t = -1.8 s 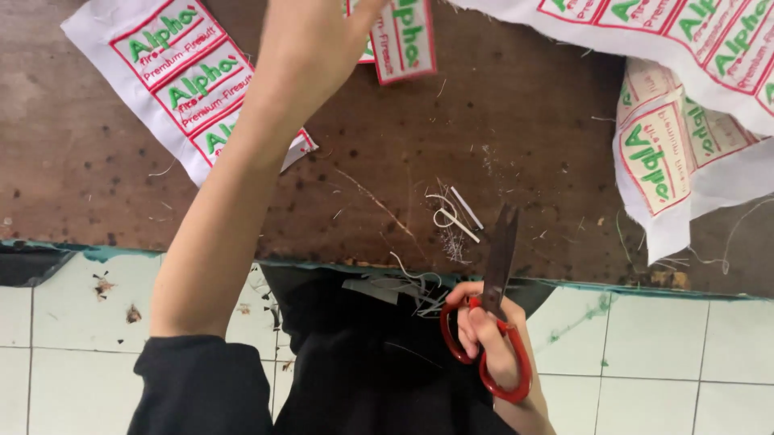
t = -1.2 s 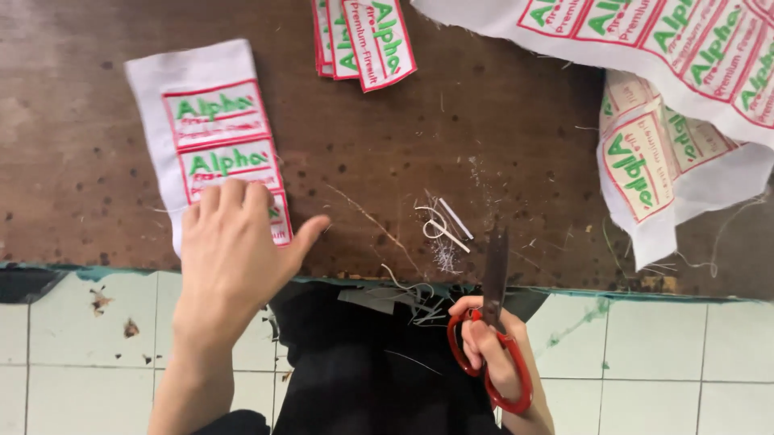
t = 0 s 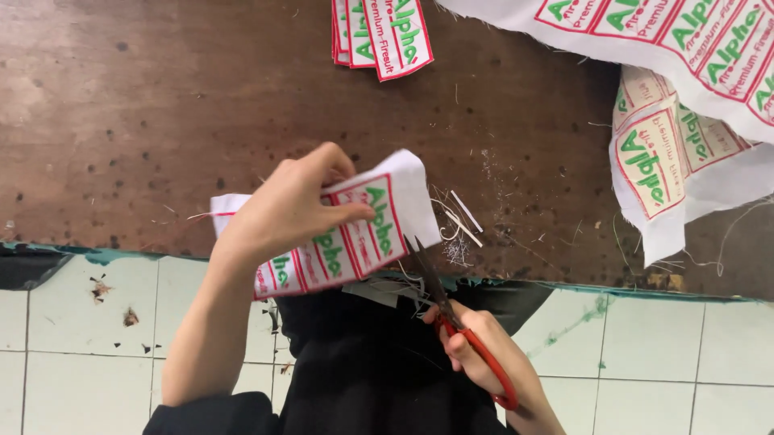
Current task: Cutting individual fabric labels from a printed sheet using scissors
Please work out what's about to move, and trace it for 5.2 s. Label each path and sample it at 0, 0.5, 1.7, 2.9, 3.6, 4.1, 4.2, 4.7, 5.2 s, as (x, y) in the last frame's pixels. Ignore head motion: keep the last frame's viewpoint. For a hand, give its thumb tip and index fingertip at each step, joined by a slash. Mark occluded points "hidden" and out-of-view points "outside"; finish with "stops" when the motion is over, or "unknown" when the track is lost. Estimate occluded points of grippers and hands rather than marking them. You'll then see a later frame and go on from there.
red-handled scissors: (447, 317) (464, 328) (472, 327) (471, 313) (470, 313) (469, 308) (468, 306) (470, 303) (475, 301)
fabric strip of three Alpha labels: (324, 232) (358, 228) (364, 218) (370, 227) (368, 230) (374, 237) (374, 238) (381, 249) (384, 249)
left hand: (367, 211)/(343, 187) (391, 196)/(370, 183) (424, 259)/(418, 301) (447, 259)/(445, 284) (451, 263)/(445, 258) (456, 269)/(450, 274) (457, 269)/(450, 284) (461, 280)/(451, 275) (460, 283)/(458, 273)
right hand: (459, 337)/(425, 330) (488, 361)/(434, 339) (493, 342)/(455, 358) (477, 333)/(428, 302) (478, 332)/(429, 289) (475, 330)/(428, 276) (474, 326)/(429, 281) (473, 326)/(430, 279) (487, 335)/(434, 265)

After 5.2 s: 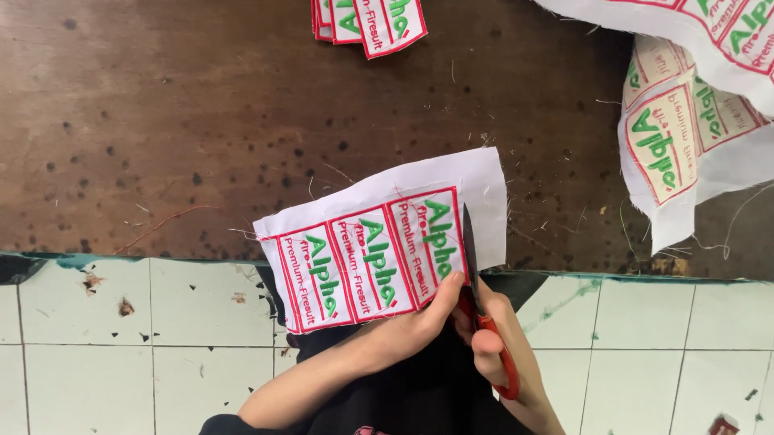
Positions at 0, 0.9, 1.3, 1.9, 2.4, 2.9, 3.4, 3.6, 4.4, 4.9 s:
red-handled scissors: (475, 301) (474, 295) (477, 298) (488, 294) (489, 311) (481, 316) (478, 314) (477, 312) (477, 306) (476, 303)
fabric strip of three Alpha labels: (377, 249) (381, 265) (384, 269) (385, 272) (379, 167) (389, 186) (389, 192) stops
left hand: (459, 280)/(456, 268) (453, 298)/(453, 255) (475, 315)/(466, 268) (460, 321)/(474, 276) (388, 214)/(400, 196) (400, 241)/(411, 216) stops
right hand: (490, 343)/(431, 259) (476, 332)/(427, 263) (480, 333)/(436, 271) (502, 327)/(455, 292) (517, 337)/(457, 320) (508, 349)/(440, 306) (500, 346)/(439, 311) (498, 344)/(442, 312) (502, 340)/(444, 316) (497, 337)/(447, 316)

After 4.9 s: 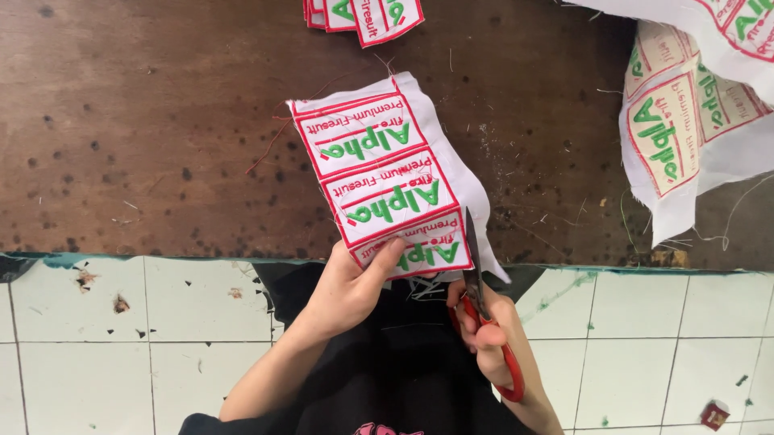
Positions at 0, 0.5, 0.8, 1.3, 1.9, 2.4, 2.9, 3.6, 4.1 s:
fabric strip of three Alpha labels: (387, 191) (392, 192) (394, 200) (400, 212) (404, 222) (403, 225) (409, 229) (413, 246) (418, 257)
left hand: (399, 242)/(411, 215) (406, 247)/(416, 228) (388, 238)/(409, 213) (403, 240)/(418, 222) (408, 250)/(424, 233) (394, 248)/(411, 225) (403, 237)/(415, 224) (400, 251)/(415, 229) (403, 234)/(420, 222)
right hand: (498, 336)/(447, 312) (491, 329)/(448, 308) (488, 329)/(453, 313) (503, 341)/(444, 317) (493, 339)/(474, 339) (487, 333)/(434, 285) (483, 328)/(448, 301) (491, 335)/(437, 284) (493, 343)/(432, 274)

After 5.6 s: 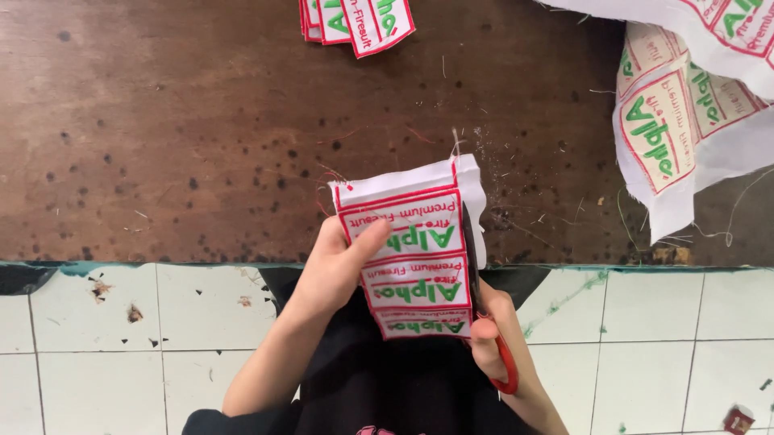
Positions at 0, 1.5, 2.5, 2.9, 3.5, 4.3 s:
red-handled scissors: (476, 297) (475, 294) (478, 293) (488, 291) (474, 321) (474, 319)
fabric strip of three Alpha labels: (411, 266) (414, 284) (415, 293) (388, 275) (366, 267) (365, 266)
left hand: (385, 224)/(410, 215) (402, 247)/(419, 243) (404, 256)/(422, 257) (383, 239)/(398, 236) (404, 237)/(405, 249) (410, 236)/(393, 249)
right hand: (485, 330)/(426, 279) (487, 332)/(432, 267) (489, 333)/(431, 273) (523, 317)/(450, 302) (508, 366)/(437, 320) (503, 360)/(442, 326)

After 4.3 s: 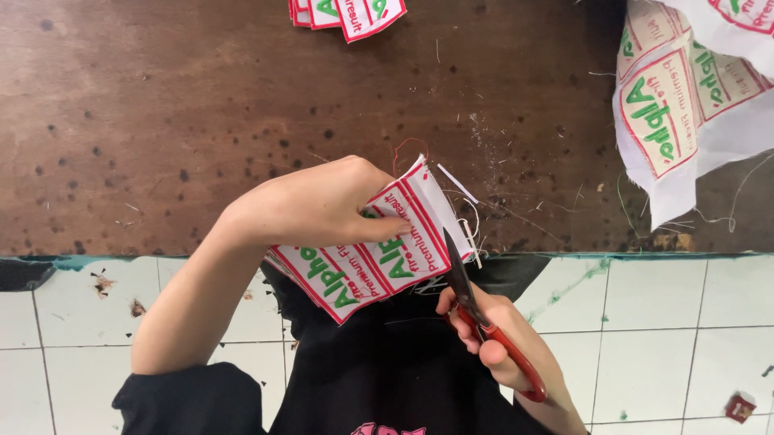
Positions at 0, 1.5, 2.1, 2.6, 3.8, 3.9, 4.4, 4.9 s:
red-handled scissors: (470, 308) (464, 298) (464, 296) (467, 296) (471, 291) (472, 290) (474, 284) (492, 271)
fabric strip of three Alpha labels: (359, 256) (357, 262) (368, 269) (374, 277) (382, 284) (383, 283) (385, 288) (431, 257)
left hand: (404, 225)/(387, 238) (406, 228)/(386, 238) (412, 218)/(369, 234) (419, 224)/(374, 239) (435, 223)/(392, 239) (434, 223)/(395, 240) (441, 229)/(399, 244) (404, 212)/(423, 200)
right hand: (498, 350)/(438, 316) (473, 338)/(451, 318) (474, 336)/(444, 312) (476, 341)/(435, 305) (475, 327)/(425, 269) (477, 327)/(426, 279) (483, 316)/(432, 283) (456, 295)/(454, 254)

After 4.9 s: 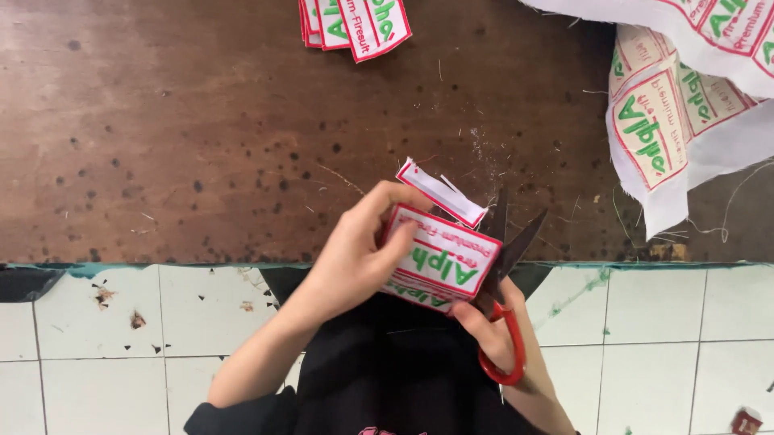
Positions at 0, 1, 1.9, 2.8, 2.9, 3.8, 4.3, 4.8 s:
red-handled scissors: (493, 280) (528, 268) (479, 329) (462, 309) (461, 310) (456, 306) stops
fabric strip of three Alpha labels: (435, 266) (457, 296) (428, 196) (433, 195) (434, 195) (435, 197) (438, 200) (445, 217)
left hand: (410, 222)/(428, 212) (368, 264)/(443, 265) (420, 237)/(421, 244) (423, 240)/(421, 254) (423, 241)/(425, 250) (425, 243)/(421, 258) (426, 246)/(427, 250) (426, 239)/(419, 255)
right hand: (460, 303)/(457, 265) (492, 275)/(481, 242) (508, 372)/(457, 347) (481, 334)/(438, 323) (482, 335)/(437, 323) (479, 343)/(433, 320) (474, 333)/(439, 320) (477, 337)/(431, 313)

